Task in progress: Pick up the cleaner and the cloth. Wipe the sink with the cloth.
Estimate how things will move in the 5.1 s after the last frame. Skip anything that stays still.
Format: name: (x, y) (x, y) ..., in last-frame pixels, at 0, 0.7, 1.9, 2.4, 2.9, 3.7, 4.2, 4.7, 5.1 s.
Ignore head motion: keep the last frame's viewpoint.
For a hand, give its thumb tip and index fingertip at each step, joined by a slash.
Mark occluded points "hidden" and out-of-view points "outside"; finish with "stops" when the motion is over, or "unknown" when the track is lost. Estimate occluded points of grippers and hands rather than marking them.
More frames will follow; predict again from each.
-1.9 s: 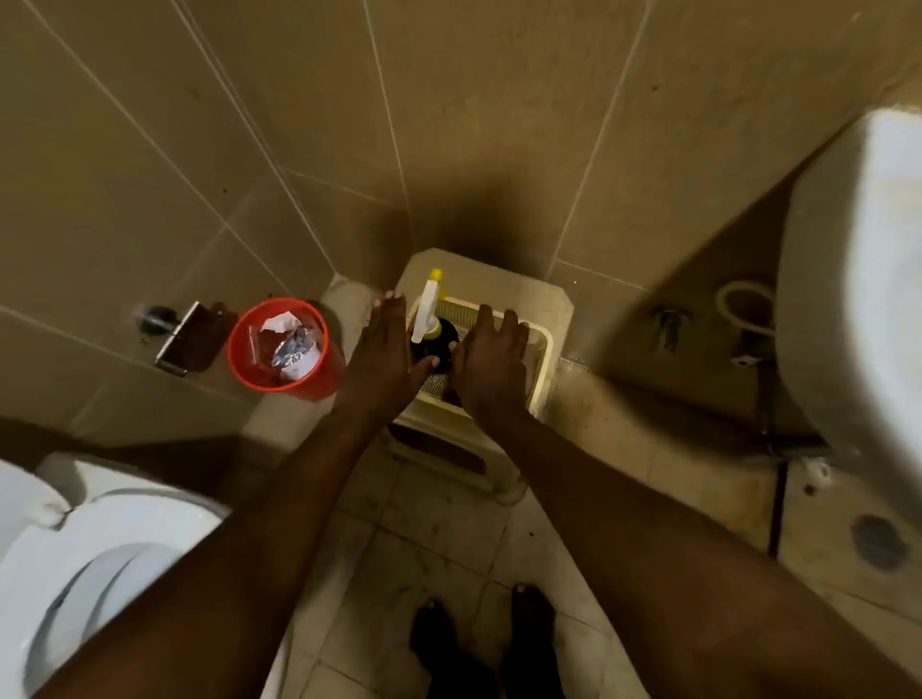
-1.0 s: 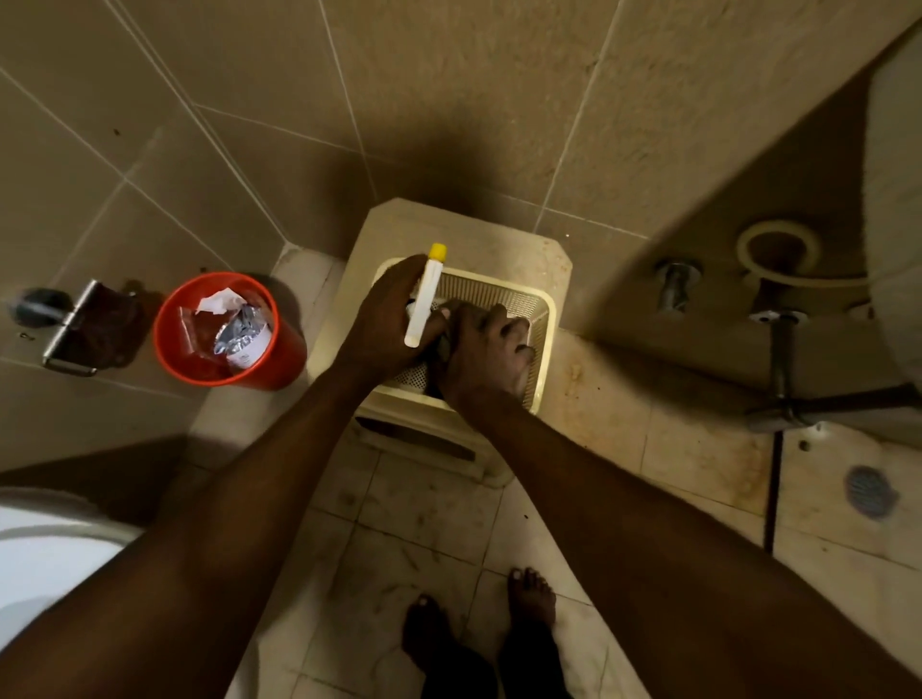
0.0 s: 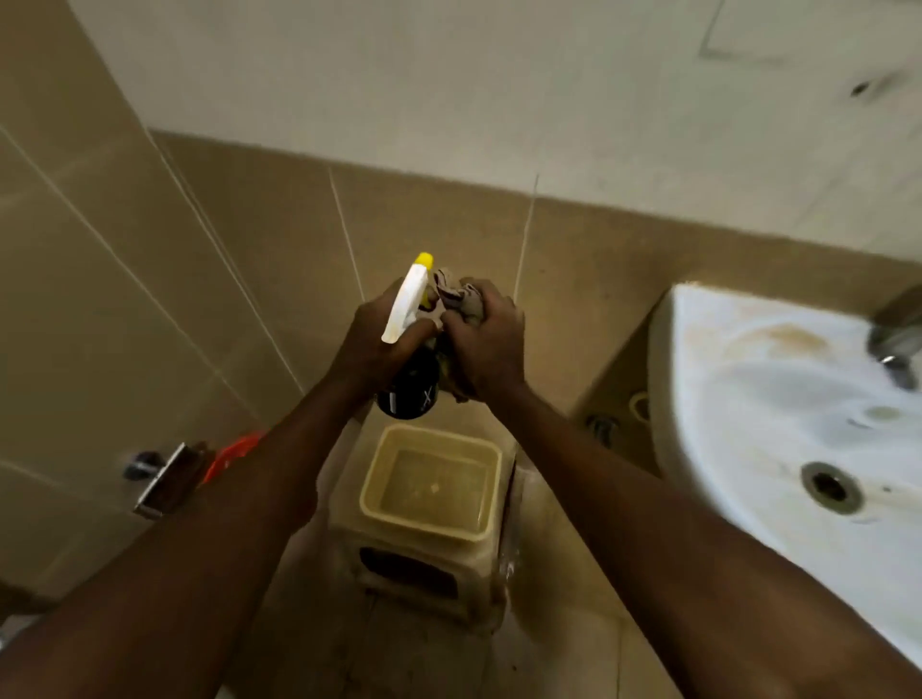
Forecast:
black spray bottle with white trigger: (411, 350) hidden outside outside outside outside outside outside outside
brown cloth: (458, 320) hidden hidden outside outside outside outside outside outside

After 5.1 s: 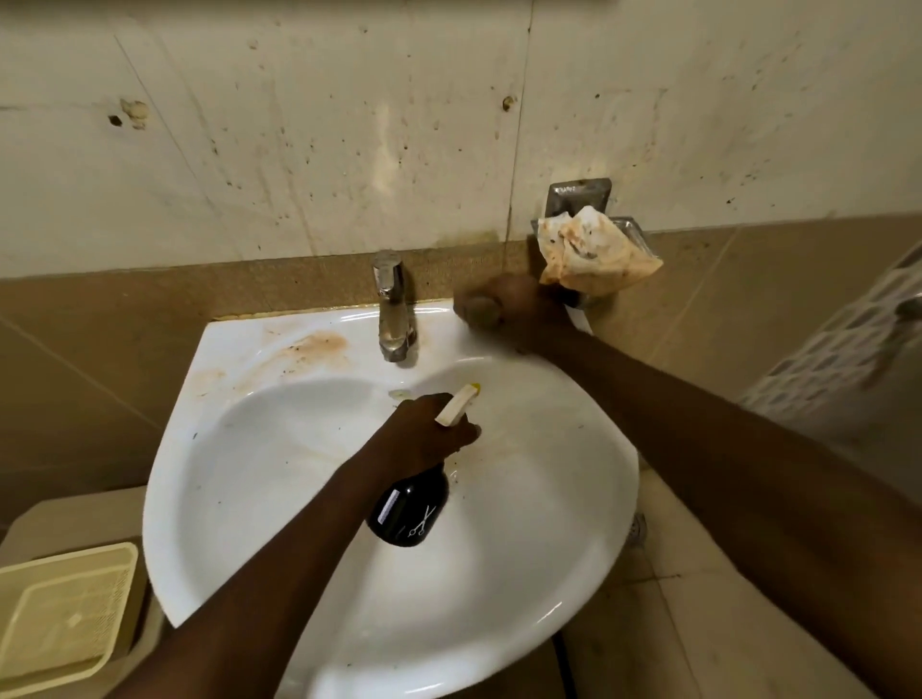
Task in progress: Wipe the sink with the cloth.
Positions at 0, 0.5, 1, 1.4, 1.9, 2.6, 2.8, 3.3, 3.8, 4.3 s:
black spray bottle with white trigger: (418, 473) (401, 463) (396, 465) (427, 474) (436, 484) (430, 475) (420, 476) (448, 484) (418, 479) (422, 487)
brown cloth: (486, 311) (452, 312) (463, 361) (502, 354) (556, 386) (518, 352) (552, 387) (544, 400) (511, 413) (510, 435)
left hand: (478, 426)/(460, 433) (441, 400)/(427, 414) (430, 406)/(429, 412) (491, 431)/(470, 438) (498, 441)/(478, 447) (491, 430)/(468, 439) (472, 431)/(452, 443) (507, 447)/(482, 451) (476, 434)/(454, 430) (482, 449)/(459, 448)
right hand: (473, 307)/(478, 315) (437, 313)/(438, 308) (469, 369)/(448, 348) (501, 357)/(483, 344) (550, 388)/(537, 379) (524, 351)/(515, 353) (556, 381)/(530, 368) (549, 389)/(533, 383) (523, 387)/(502, 379) (520, 436)/(511, 425)

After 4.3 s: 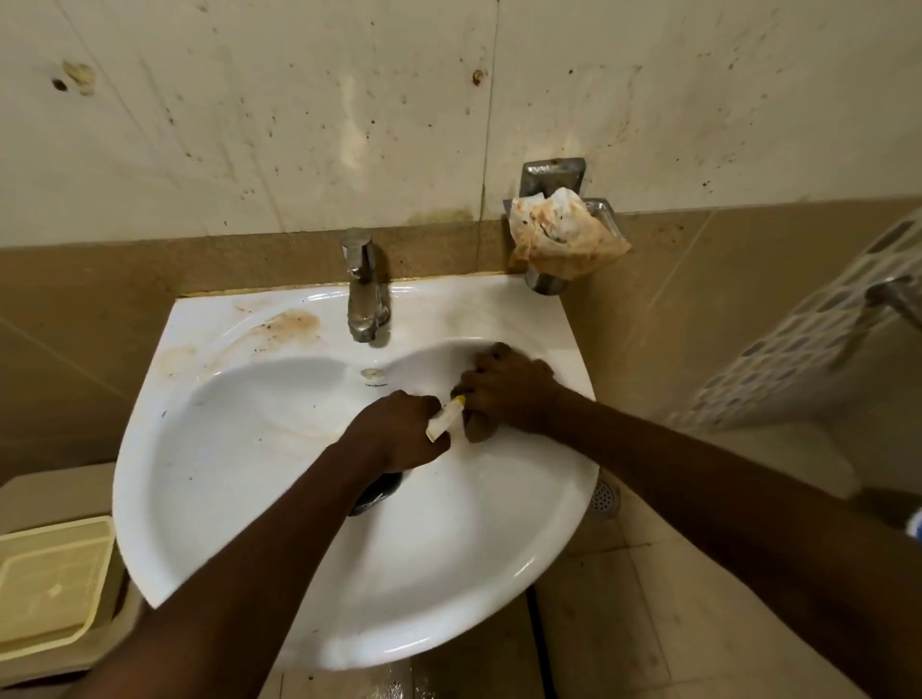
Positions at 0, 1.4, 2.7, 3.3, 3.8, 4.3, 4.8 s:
black spray bottle with white trigger: (392, 464) (357, 489) (389, 507) (373, 500) (349, 481) (337, 490) (364, 499)
brown cloth: (481, 414) (488, 411) (516, 435) (544, 392) (469, 406) (470, 415) (469, 482)
left hand: (451, 428)/(429, 426) (425, 467)/(413, 467) (461, 502)/(452, 484) (435, 494)/(426, 488) (416, 451)/(403, 446) (403, 476)/(397, 450) (421, 504)/(420, 482)
right hand: (491, 415)/(482, 404) (510, 418)/(513, 410) (507, 437)/(529, 433) (547, 420)/(555, 398) (475, 409)/(484, 406) (479, 410)/(483, 401) (457, 475)/(490, 463)

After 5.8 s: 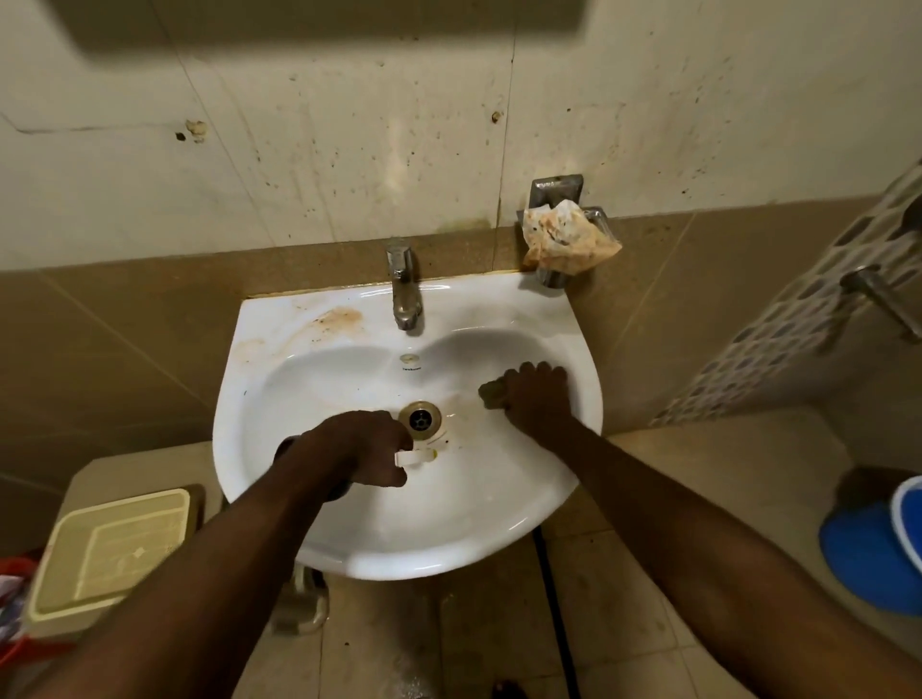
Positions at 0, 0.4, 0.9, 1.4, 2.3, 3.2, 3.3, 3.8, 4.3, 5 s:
black spray bottle with white trigger: (350, 463) (381, 474) (367, 465) (387, 472) (417, 493) (323, 519) (312, 512) (280, 497) (296, 473) (241, 522)
brown cloth: (500, 393) (526, 409) (525, 391) (523, 438) (526, 456) (489, 488) (479, 506) (387, 484) (414, 498) (445, 466)
left hand: (403, 471)/(404, 453) (431, 477)/(431, 452) (415, 451)/(408, 436) (440, 464)/(441, 437) (475, 496)/(464, 488) (383, 531)/(375, 521) (371, 529)/(358, 519) (334, 512)/(335, 504) (348, 506)/(354, 486) (301, 538)/(315, 504)
right hand: (510, 403)/(523, 396) (520, 412)/(538, 403) (547, 383)/(556, 399) (507, 441)/(519, 432) (532, 471)/(541, 457) (481, 507)/(500, 512) (470, 526)/(486, 526) (378, 486)/(409, 490) (414, 506)/(413, 488) (433, 477)/(451, 480)

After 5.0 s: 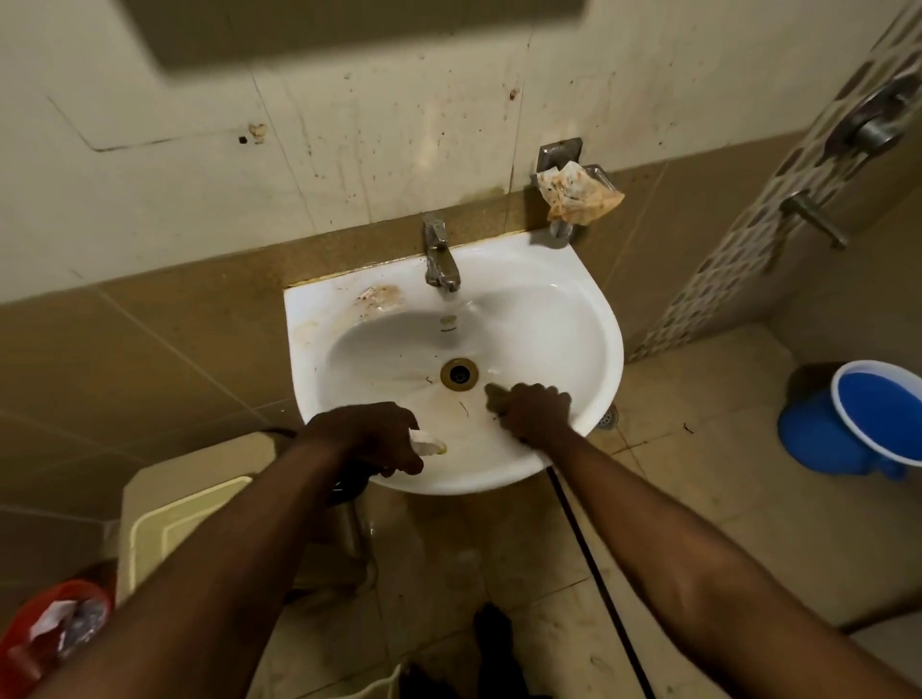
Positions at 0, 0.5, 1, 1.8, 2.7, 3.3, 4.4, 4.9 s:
black spray bottle with white trigger: (363, 464) (340, 475) (345, 475) (361, 418) (351, 436) (344, 451) (296, 450) (328, 414)
brown cloth: (503, 401) (498, 438) (493, 430) (515, 366) (522, 395) (439, 434) (513, 398) (509, 382)
left hand: (419, 465)/(415, 443) (390, 484)/(390, 465) (393, 487)/(396, 460) (416, 417)/(421, 396) (396, 443)/(405, 414) (387, 471)/(384, 457) (354, 447)/(359, 429) (378, 416)/(378, 404)
right hand: (497, 410)/(508, 412) (495, 456)/(512, 443) (495, 446)/(511, 441) (518, 366)/(524, 366) (537, 406)/(541, 405) (439, 453)/(449, 456) (529, 413)/(533, 415) (521, 389)/(531, 386)

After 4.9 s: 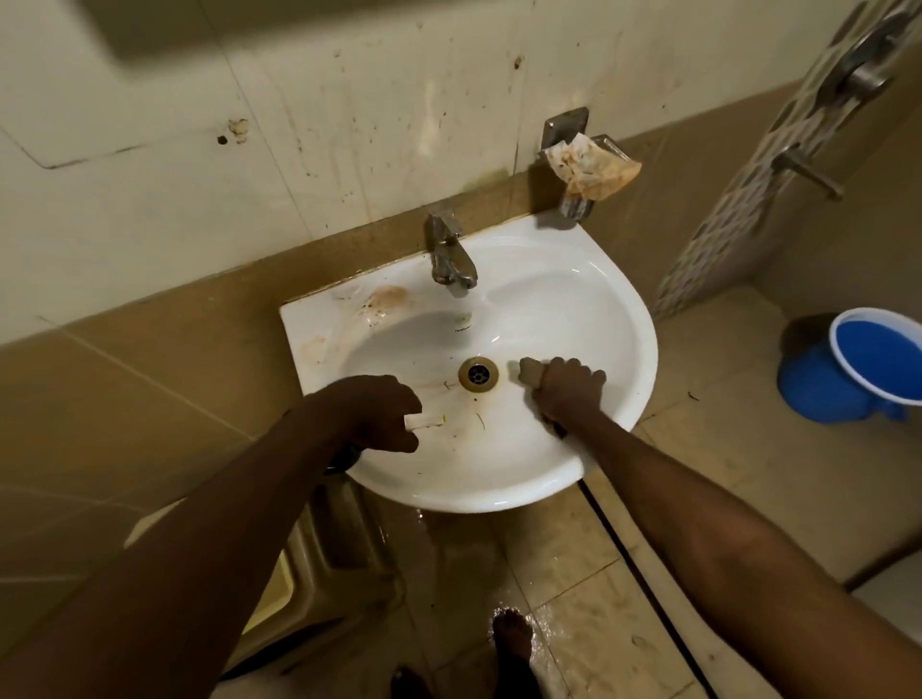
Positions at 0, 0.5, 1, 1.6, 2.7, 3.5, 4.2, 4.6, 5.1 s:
black spray bottle with white trigger: (357, 440) (365, 469) (288, 464) (272, 472) (293, 463) (322, 421) (299, 430) (286, 424) (238, 425)
brown cloth: (536, 376) (527, 415) (480, 447) (407, 448) (494, 434) (482, 410) (475, 421) (440, 449) (431, 450)
left hand: (414, 434)/(409, 420) (418, 483)/(415, 460) (346, 465)/(340, 440) (336, 482)/(335, 449) (355, 462)/(355, 426) (379, 426)/(376, 419) (358, 430)/(359, 416) (342, 431)/(345, 405) (291, 435)/(300, 417)
right hand: (551, 382)/(560, 377) (545, 426)/(549, 433) (480, 464)/(497, 459) (413, 467)/(417, 464) (501, 458)/(499, 448) (485, 420)/(497, 417) (476, 425)/(490, 423) (434, 449)/(442, 455) (419, 460)/(447, 455)

